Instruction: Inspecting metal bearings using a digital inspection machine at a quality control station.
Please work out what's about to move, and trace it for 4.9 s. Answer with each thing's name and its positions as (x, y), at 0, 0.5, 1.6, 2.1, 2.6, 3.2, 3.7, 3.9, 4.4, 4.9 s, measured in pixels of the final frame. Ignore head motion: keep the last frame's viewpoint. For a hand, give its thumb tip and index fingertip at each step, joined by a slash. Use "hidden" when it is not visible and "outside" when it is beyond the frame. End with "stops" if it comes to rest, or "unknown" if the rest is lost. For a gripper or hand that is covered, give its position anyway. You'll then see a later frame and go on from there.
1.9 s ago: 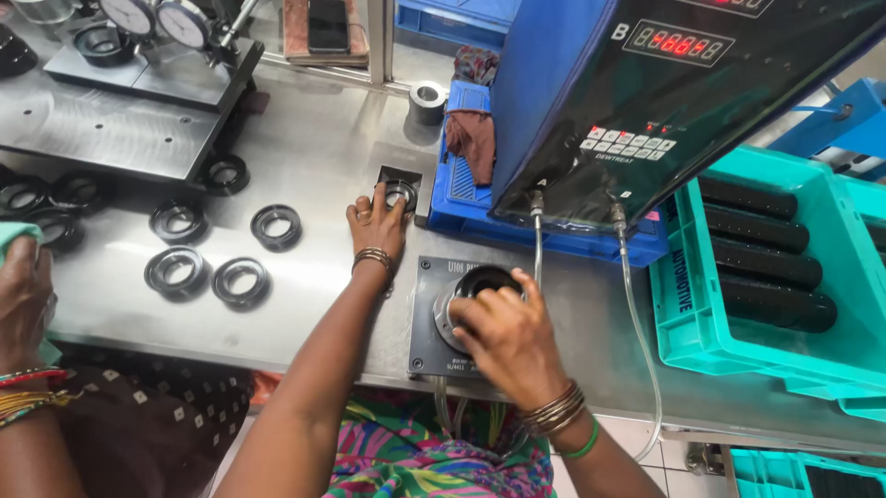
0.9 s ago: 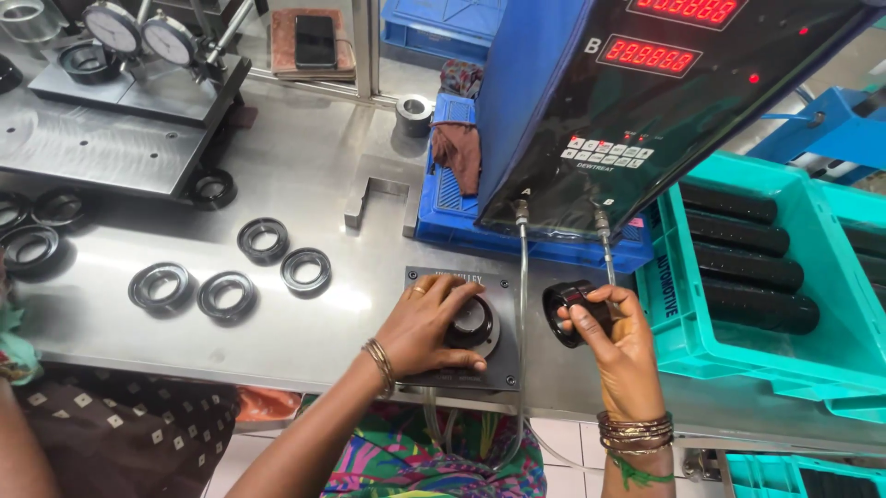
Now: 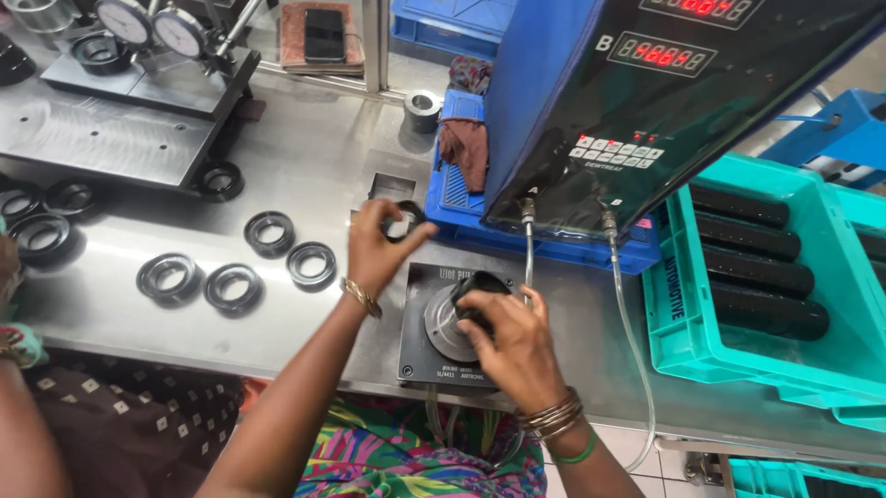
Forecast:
black metal bearing ring: (401, 221) (386, 222) (246, 265) stops
black metal bearing ring: (480, 299) (461, 320) (466, 322) (453, 267) (380, 241) (359, 256) (259, 215) stops
black metal bearing ring: hidden (508, 304) (570, 322) (509, 304) (462, 324) (462, 324) (462, 324) (467, 325) (388, 229) (384, 216)
black metal bearing ring: hidden hidden hidden hidden hidden hidden (712, 311) (621, 311) (452, 306) (458, 325)
left hand: (433, 231)/(398, 221) (397, 245)/(392, 230) (471, 363)/(485, 302) (485, 294)/(456, 256) (401, 264)/(387, 247) (381, 273)/(357, 255) (445, 314)/(419, 272) (486, 355)/(466, 292) (414, 241)/(379, 233) (387, 241)/(386, 224)
right hand: (464, 323)/(469, 302) (502, 318)/(511, 296) (568, 312)/(585, 307) (487, 309)/(512, 298) (645, 277)/(662, 279) (706, 301)/(702, 299) (780, 302)/(748, 292) (675, 285)/(653, 280) (429, 320)/(438, 305) (722, 289)/(707, 263)

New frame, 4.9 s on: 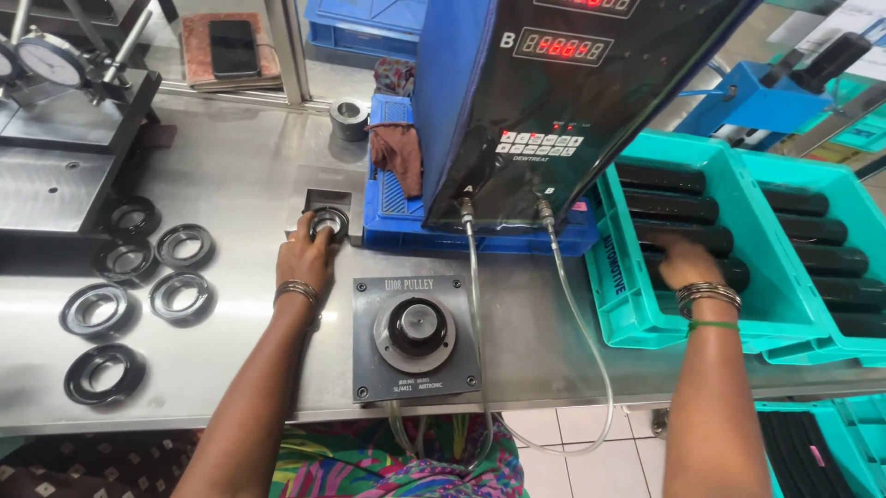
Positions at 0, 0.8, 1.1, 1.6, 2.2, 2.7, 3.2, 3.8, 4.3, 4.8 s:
black metal bearing ring: (327, 224) (168, 330) stops
black metal bearing ring: (417, 326) (417, 326) (426, 323) (423, 325) (324, 263) (327, 213) (211, 256) (197, 281) stops
black metal bearing ring: hidden hidden hidden (689, 256) (424, 289) (414, 323) (416, 328) (422, 329) (328, 237) (333, 224)
black metal bearing ring: hidden hidden hidden hidden hidden (454, 297) (526, 301) (529, 302) (421, 309) (413, 328)
left hand: (334, 250)/(330, 232) (410, 332)/(385, 285) (443, 360)/(441, 302) (446, 358)/(430, 302) (357, 280)/(328, 268) (341, 236)/(334, 221) (253, 298)/(238, 273) (439, 364)/(430, 299) (359, 248)/(324, 234) (350, 244)/(335, 230)
right hand: (663, 256)/(647, 234) (636, 281)/(632, 280) (643, 287)/(635, 276) (715, 244)/(728, 238) (398, 340)/(392, 313) (432, 320)/(446, 291) (524, 298)/(538, 276) (529, 297)/(541, 277) (396, 342)/(397, 318) (429, 325)/(441, 301)

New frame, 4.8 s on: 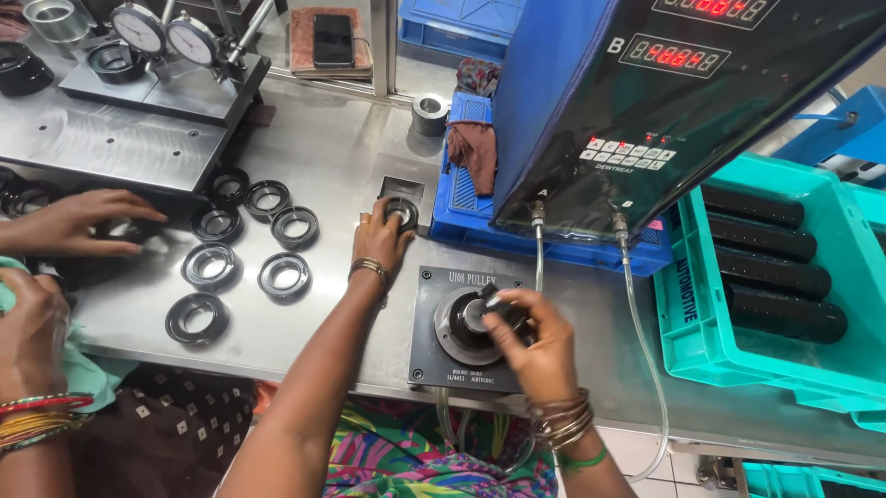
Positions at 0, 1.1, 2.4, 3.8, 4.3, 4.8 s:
black metal bearing ring: (400, 214) (293, 218) stops
black metal bearing ring: (471, 321) (484, 325) (401, 210) (280, 302) stops
black metal bearing ring: (507, 313) (594, 311) (463, 323) (449, 255) (392, 225) (343, 250)
black metal bearing ring: hidden hidden hidden (530, 307) (473, 301) (473, 314)
left hand: (413, 236)/(400, 221) (486, 359)/(500, 299) (407, 236)/(400, 226) (477, 281)/(451, 231) (415, 248)/(400, 232) (366, 274)/(339, 263)
right hand: (487, 320)/(501, 298) (597, 305)/(618, 293) (738, 322)/(730, 276) (510, 328)/(532, 289) (453, 350)/(436, 319) (557, 305)/(568, 278)

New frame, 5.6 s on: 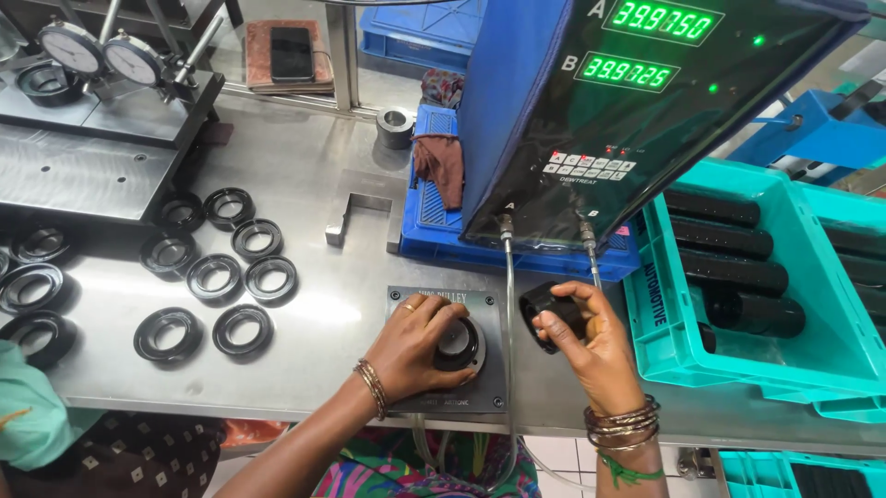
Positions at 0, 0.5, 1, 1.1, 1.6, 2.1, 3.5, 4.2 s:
black metal bearing ring: (453, 342) (367, 258) (365, 254) (344, 270) (221, 257) stops
black metal bearing ring: (552, 317) (458, 325) (454, 337) (454, 337) (453, 340) (414, 266) (369, 233) (285, 246)
black metal bearing ring: hidden hidden (532, 308) (550, 310) (564, 315) (472, 323) (447, 335) (448, 341)
black metal bearing ring: hidden hidden hidden hidden hidden hidden (751, 292) (495, 309)
left hand: (471, 374)/(465, 311) (388, 271)/(359, 259) (384, 267)/(360, 255) (371, 293)/(349, 284) (457, 375)/(463, 314) (445, 287)/(414, 248) (392, 257)/(370, 241) (460, 373)/(435, 302)
right hand: (544, 318)/(554, 292) (441, 361)/(425, 343) (523, 329)/(535, 300) (543, 323)/(558, 292) (559, 317)/(585, 306) (455, 332)/(481, 321) (812, 273)/(774, 294) (469, 312)/(496, 296)

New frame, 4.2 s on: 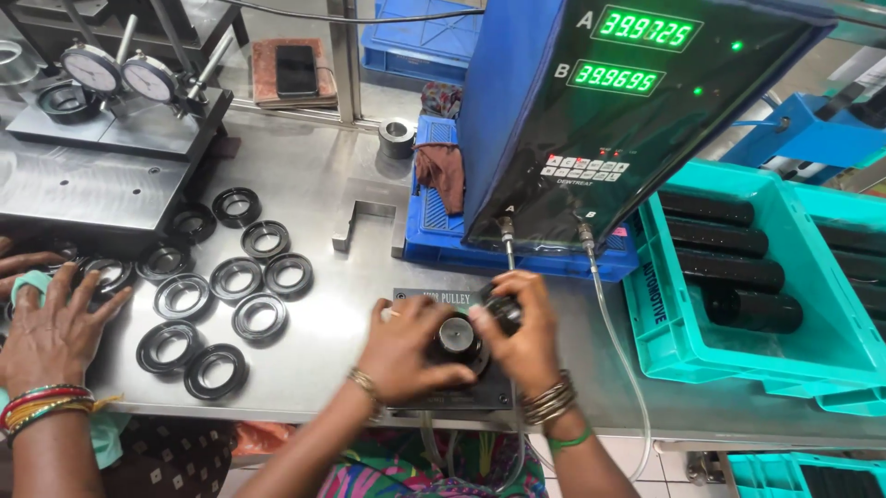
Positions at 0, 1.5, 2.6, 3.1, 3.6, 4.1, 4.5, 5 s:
black metal bearing ring: (455, 340) (335, 284) (264, 278) stops
black metal bearing ring: (500, 310) (448, 340) (455, 340) (462, 324) (371, 260) (368, 250) (292, 282) (268, 290)
black metal bearing ring: hidden (736, 312) (744, 340) (776, 319) (494, 305) (441, 312) (446, 313) (454, 327)
left hand: (468, 370)/(442, 303) (356, 308)/(325, 293) (449, 384)/(448, 304) (478, 356)/(463, 301) (395, 284)/(376, 269) (389, 265)/(373, 256) (326, 297)/(293, 288) (490, 349)/(477, 301)
right hand: (474, 309)/(499, 293) (730, 321)/(759, 302) (736, 328)/(774, 332) (781, 309)/(792, 295) (486, 336)/(502, 290) (443, 365)/(419, 332) (443, 361)/(426, 330) (531, 317)/(543, 291)

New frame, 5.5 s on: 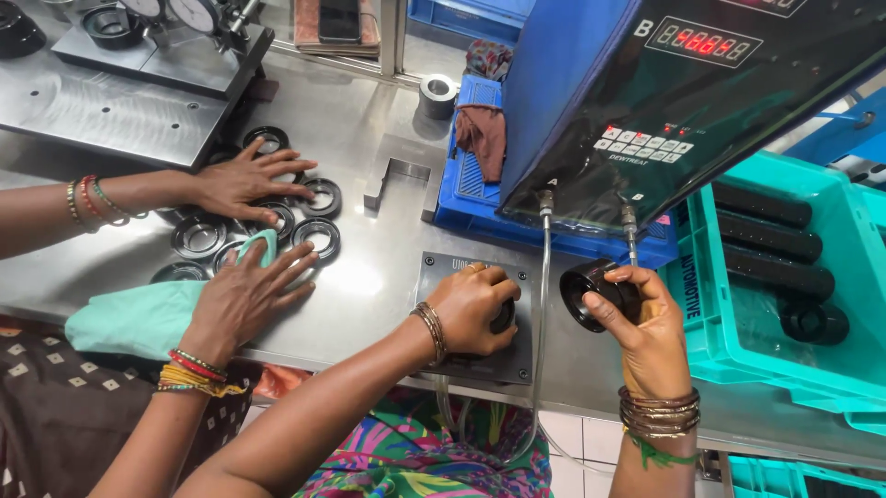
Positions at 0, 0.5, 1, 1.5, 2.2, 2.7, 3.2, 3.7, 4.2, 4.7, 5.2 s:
black metal bearing ring: (496, 313) (482, 309) (493, 312) (496, 312) (394, 216) (390, 235) (309, 211) stops
black metal bearing ring: (595, 296) (609, 303) (595, 302) (584, 306) (474, 308) (473, 309) (486, 314) (488, 309) (391, 227) (388, 217) (291, 230)
black metal bearing ring: hidden hidden hidden hidden hidden (554, 294) (587, 308) (566, 304) (474, 310) stops
left hand: (511, 333)/(510, 299) (464, 347)/(500, 287) (496, 351)/(495, 274) (494, 353)/(494, 287) (415, 242)/(399, 224) (415, 247)/(393, 234) (503, 346)/(493, 284) (503, 350)/(492, 290) (416, 249)/(396, 234) (398, 240)/(377, 234) (469, 329)/(451, 271)
right hand: (590, 301)/(611, 277) (617, 298)/(627, 283) (601, 302)/(606, 285) (587, 309)/(590, 291) (457, 342)/(445, 323) (546, 307)/(563, 281) (579, 300)/(603, 297) (553, 304)/(577, 300) (494, 312)/(511, 288) (793, 313)/(851, 316) (804, 299)/(806, 297)

